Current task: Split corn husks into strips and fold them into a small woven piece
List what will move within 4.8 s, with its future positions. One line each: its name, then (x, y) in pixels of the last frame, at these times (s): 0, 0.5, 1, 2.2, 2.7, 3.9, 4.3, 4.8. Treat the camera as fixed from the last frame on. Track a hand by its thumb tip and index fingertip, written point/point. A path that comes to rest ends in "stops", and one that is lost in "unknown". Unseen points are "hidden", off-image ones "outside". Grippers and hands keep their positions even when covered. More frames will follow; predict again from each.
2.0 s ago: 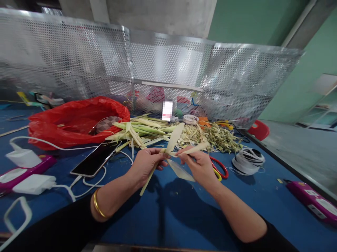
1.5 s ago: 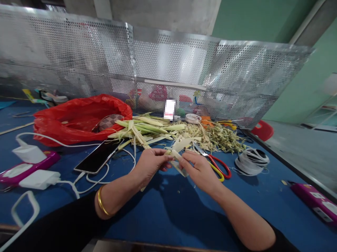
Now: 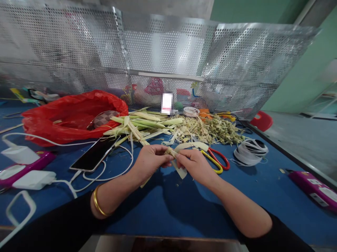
pale corn husk woven piece with stem: (172, 152) (171, 152) (172, 154) (172, 155) (178, 165) (189, 183) (186, 175) (178, 165)
left hand: (178, 158)/(176, 154) (176, 157)/(173, 153) (175, 162)/(174, 158) (177, 163)/(177, 159) (177, 166)/(180, 165) (188, 189)/(188, 191) (190, 173)/(189, 179) (183, 162)/(183, 166)
right hand: (176, 155)/(179, 169) (175, 153)/(177, 158) (174, 155)/(176, 159) (177, 155)/(176, 152) (176, 156)/(176, 159) (192, 136)/(193, 144) (192, 135)/(193, 142) (186, 139)/(185, 146)

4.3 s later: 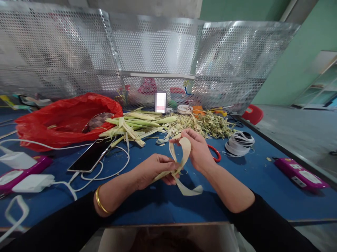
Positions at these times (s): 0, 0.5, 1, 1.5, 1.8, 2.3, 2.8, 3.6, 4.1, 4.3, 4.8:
pale corn husk woven piece with stem: (177, 169) (171, 160) (170, 161) (172, 159) (162, 147) (159, 149) (161, 145) (160, 147) (169, 155) (170, 156) (174, 164)
left hand: (181, 166)/(182, 173) (175, 157)/(176, 161) (175, 158)/(177, 161) (173, 160)/(175, 161) (163, 144)/(167, 150) (165, 149)/(164, 151) (162, 144)/(163, 144) (165, 147)/(164, 147) (172, 153)/(170, 158) (173, 156)/(171, 159) (179, 167)/(177, 172)
right hand: (182, 131)/(183, 137) (177, 135)/(177, 142) (169, 145)/(172, 152) (176, 137)/(177, 144) (166, 152)/(168, 149) (174, 144)/(175, 149) (170, 148)/(174, 154) (169, 150)/(172, 157) (169, 148)/(173, 152) (170, 145)/(176, 151) (165, 155)/(169, 158)

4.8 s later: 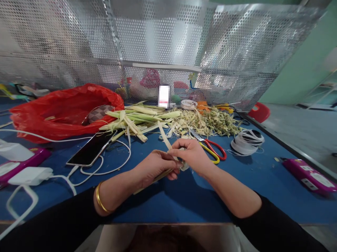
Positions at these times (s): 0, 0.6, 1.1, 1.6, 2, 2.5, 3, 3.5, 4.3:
pale corn husk woven piece with stem: (178, 162) (174, 149) (166, 144) (166, 140) (167, 142) (166, 142) (176, 161) (179, 164) (167, 142)
left hand: (183, 165)/(181, 170) (174, 150)/(175, 155) (166, 140)/(166, 146) (168, 143)/(169, 142) (170, 145)/(168, 142) (168, 145)/(166, 141) (180, 161)/(179, 167) (177, 168)/(180, 171) (169, 140)/(168, 145)
right hand: (168, 151)/(172, 155) (181, 135)/(178, 141) (173, 148)/(177, 155) (167, 158)/(161, 157) (166, 165)/(167, 170) (162, 171)/(160, 171) (169, 151)/(169, 153) (171, 150)/(173, 152) (170, 147)/(176, 150)

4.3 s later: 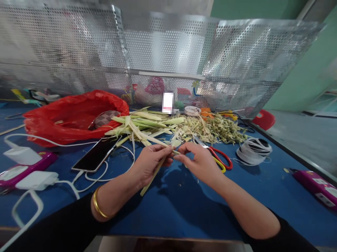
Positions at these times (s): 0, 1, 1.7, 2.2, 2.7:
pale corn husk woven piece with stem: (173, 149) (182, 155) (183, 156) (183, 154) (182, 150)
left hand: (175, 147)/(174, 152) (131, 138)/(130, 138) (117, 147)/(105, 146) (163, 148)/(161, 154) (186, 148)/(182, 156)
right hand: (176, 154)/(181, 157) (182, 146)/(189, 156) (181, 147)/(189, 156) (183, 145)/(189, 155) (184, 145)/(189, 155)

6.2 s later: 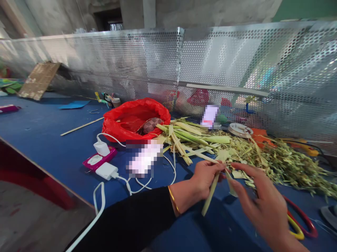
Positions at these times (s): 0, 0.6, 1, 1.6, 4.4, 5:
pale corn husk woven piece with stem: (222, 165) (228, 176) (237, 181) (238, 200) (222, 176) (237, 182)
left hand: (228, 162)/(226, 165) (231, 171)/(230, 172) (247, 183)/(246, 189) (250, 209)/(246, 211) (228, 168)/(234, 178) (244, 177)/(243, 180)
right hand: (229, 180)/(229, 167) (235, 189)/(230, 190) (254, 182)/(248, 169) (237, 186)/(233, 188) (225, 203)/(213, 192) (245, 176)/(239, 179)

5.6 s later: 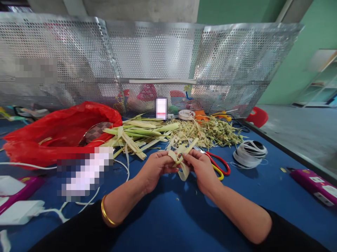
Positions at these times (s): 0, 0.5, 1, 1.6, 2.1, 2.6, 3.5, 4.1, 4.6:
pale corn husk woven piece with stem: (181, 159) (178, 158) (173, 159) (180, 160) (175, 155) (171, 153) (173, 160) (176, 160) (177, 157)
left hand: (178, 160)/(182, 157) (178, 157)/(178, 158) (174, 159)/(175, 159) (185, 168)/(187, 167) (177, 157)/(178, 155) (172, 154)/(172, 154) (177, 159)/(174, 158) stops
right hand: (182, 152)/(186, 161) (179, 155)/(181, 159) (179, 168)/(171, 165) (184, 156)/(187, 163) (180, 157)/(184, 163) (183, 157)/(178, 157) (179, 163)/(176, 163) (196, 142)/(192, 142) (181, 157)/(186, 163)

